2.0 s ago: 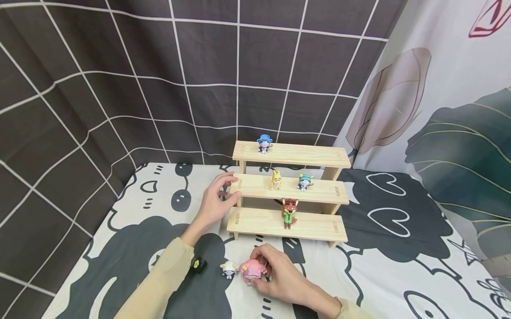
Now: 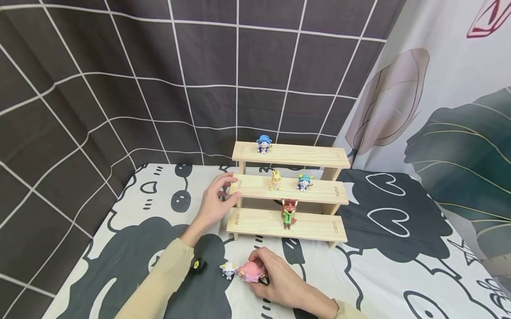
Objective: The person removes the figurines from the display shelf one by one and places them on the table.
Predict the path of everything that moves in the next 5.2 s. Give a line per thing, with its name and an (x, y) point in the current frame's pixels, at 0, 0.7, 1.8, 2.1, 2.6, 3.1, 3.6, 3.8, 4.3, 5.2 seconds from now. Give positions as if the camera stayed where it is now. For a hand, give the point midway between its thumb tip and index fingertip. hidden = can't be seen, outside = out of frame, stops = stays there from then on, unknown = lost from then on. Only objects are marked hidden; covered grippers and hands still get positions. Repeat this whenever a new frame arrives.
right hand: (251, 276) (254, 277) (277, 244) (281, 228) (281, 209) (282, 192) (285, 179) (285, 173) (288, 164) (284, 151)

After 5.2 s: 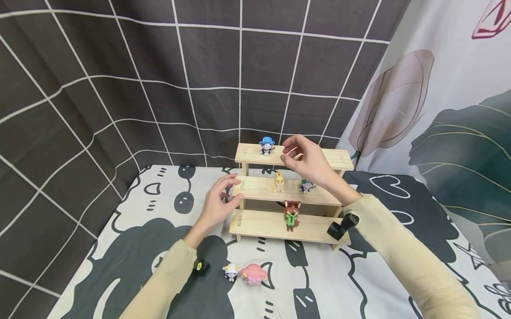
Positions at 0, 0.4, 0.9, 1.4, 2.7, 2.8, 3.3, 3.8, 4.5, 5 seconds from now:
figurine with blue hat: (267, 146) (267, 146) (267, 146) (267, 146) (267, 146) (267, 146) (267, 146) (267, 148) (271, 153) (275, 158)
right hand: (287, 152) (286, 149) (282, 146) (278, 143) (270, 143) (270, 143) (270, 144) (271, 146) (274, 153) (279, 157)

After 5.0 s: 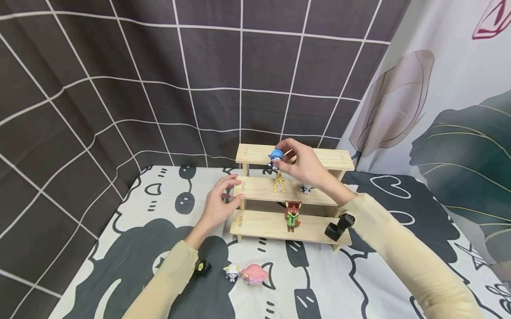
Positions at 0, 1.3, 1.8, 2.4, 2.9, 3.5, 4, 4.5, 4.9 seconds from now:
figurine with blue hat: (275, 159) (281, 172) (284, 181) (285, 192) (283, 201) (284, 208) (284, 218) (283, 227) (283, 233)
right hand: (279, 157) (285, 172) (288, 181) (289, 192) (287, 200) (287, 209) (288, 219) (287, 228) (286, 235)

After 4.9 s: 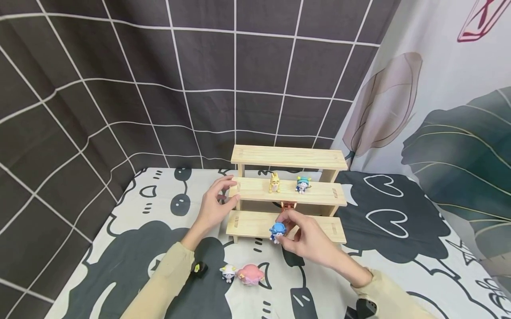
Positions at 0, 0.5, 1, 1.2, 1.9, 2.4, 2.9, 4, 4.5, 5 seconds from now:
figurine with blue hat: (278, 232) (277, 243) (276, 254) (276, 258) (275, 267) (274, 271) stops
right hand: (281, 234) (280, 244) (280, 256) (280, 260) (277, 270) (277, 276) (277, 278) (277, 278) (286, 269) (295, 252)

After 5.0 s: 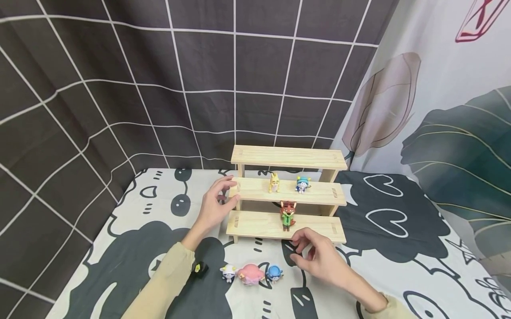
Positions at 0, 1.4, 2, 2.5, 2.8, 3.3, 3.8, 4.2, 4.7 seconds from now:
right hand: (295, 252) (312, 214) (315, 201) (316, 191) (316, 188) (315, 185) (311, 184) stops

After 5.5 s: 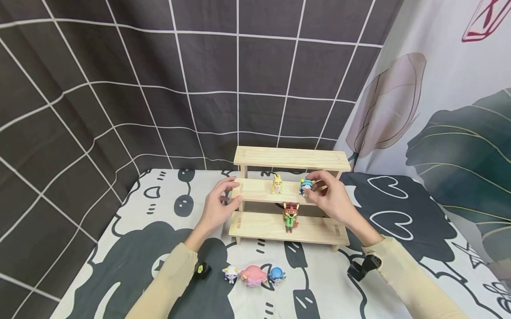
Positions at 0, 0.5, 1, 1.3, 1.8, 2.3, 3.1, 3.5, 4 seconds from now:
figurine with teal and yellow hat: (306, 187) (307, 190) (309, 194) (309, 196) (308, 202) (309, 206) (310, 217) (310, 222) (309, 231)
right hand: (311, 186) (312, 189) (314, 194) (313, 197) (312, 202) (313, 206) (315, 218) (314, 223) (313, 232)

